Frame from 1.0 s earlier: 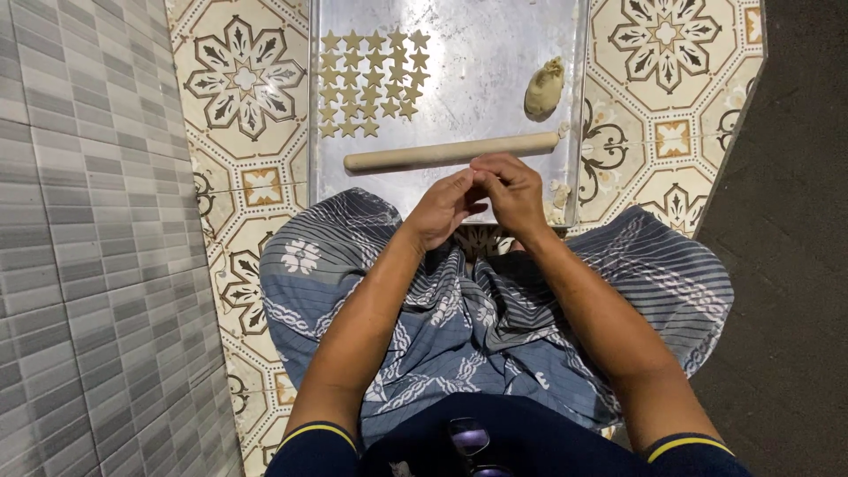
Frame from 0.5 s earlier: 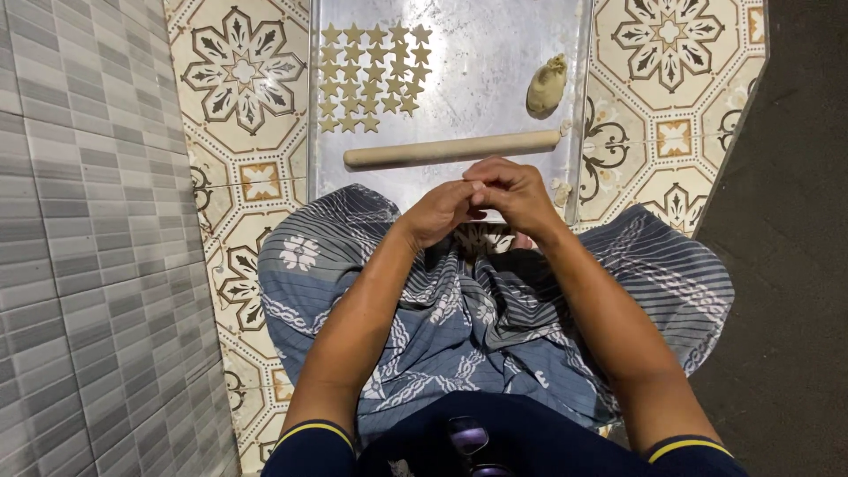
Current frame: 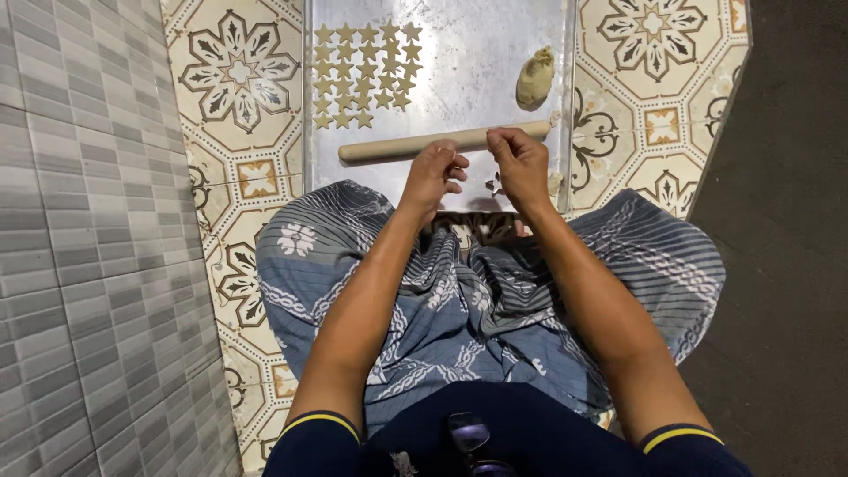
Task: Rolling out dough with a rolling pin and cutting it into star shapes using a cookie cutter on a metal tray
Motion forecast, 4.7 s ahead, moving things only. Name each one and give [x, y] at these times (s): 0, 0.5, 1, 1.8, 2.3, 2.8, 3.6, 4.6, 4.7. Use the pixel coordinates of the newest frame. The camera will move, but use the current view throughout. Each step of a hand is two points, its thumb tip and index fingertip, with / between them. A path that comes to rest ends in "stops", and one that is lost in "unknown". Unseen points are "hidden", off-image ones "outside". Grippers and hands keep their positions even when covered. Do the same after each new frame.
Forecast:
small piece of dough: hidden hidden hidden [458, 176] [466, 188] [475, 202] [453, 213] [452, 212] [474, 201]
metal star cookie cutter: [496, 184] [496, 184] [496, 191] [492, 169] [518, 184] stops
left hand: [451, 146]/[456, 147] [457, 163]/[461, 162] [455, 178]/[452, 172] [468, 182]/[464, 171] [452, 165]/[452, 148] [450, 179]/[462, 142] [430, 162]/[434, 127] [464, 176]/[431, 138] [474, 176]/[434, 153]
right hand: [490, 136]/[487, 134] [521, 357]/[536, 353] [494, 193]/[508, 173] [477, 167]/[482, 162] [475, 159]/[487, 119] [485, 158]/[494, 119] [466, 195]/[459, 150] [467, 191]/[452, 147] [499, 146]/[487, 112]

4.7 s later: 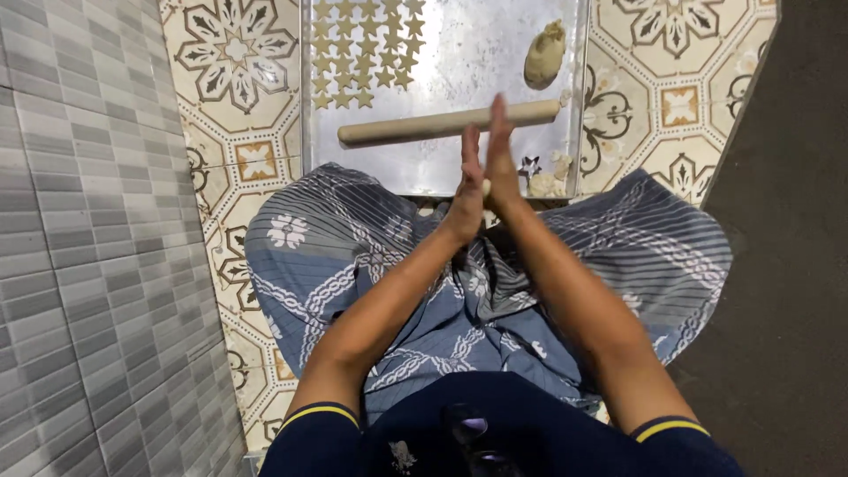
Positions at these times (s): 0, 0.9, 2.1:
small piece of dough: [485, 188] [464, 157] [449, 152]
left hand: [486, 162]/[445, 137] [457, 170]/[458, 151] [442, 159]/[444, 143]
right hand: [514, 130]/[502, 94] [540, 116]/[532, 104] [468, 123]/[469, 106]

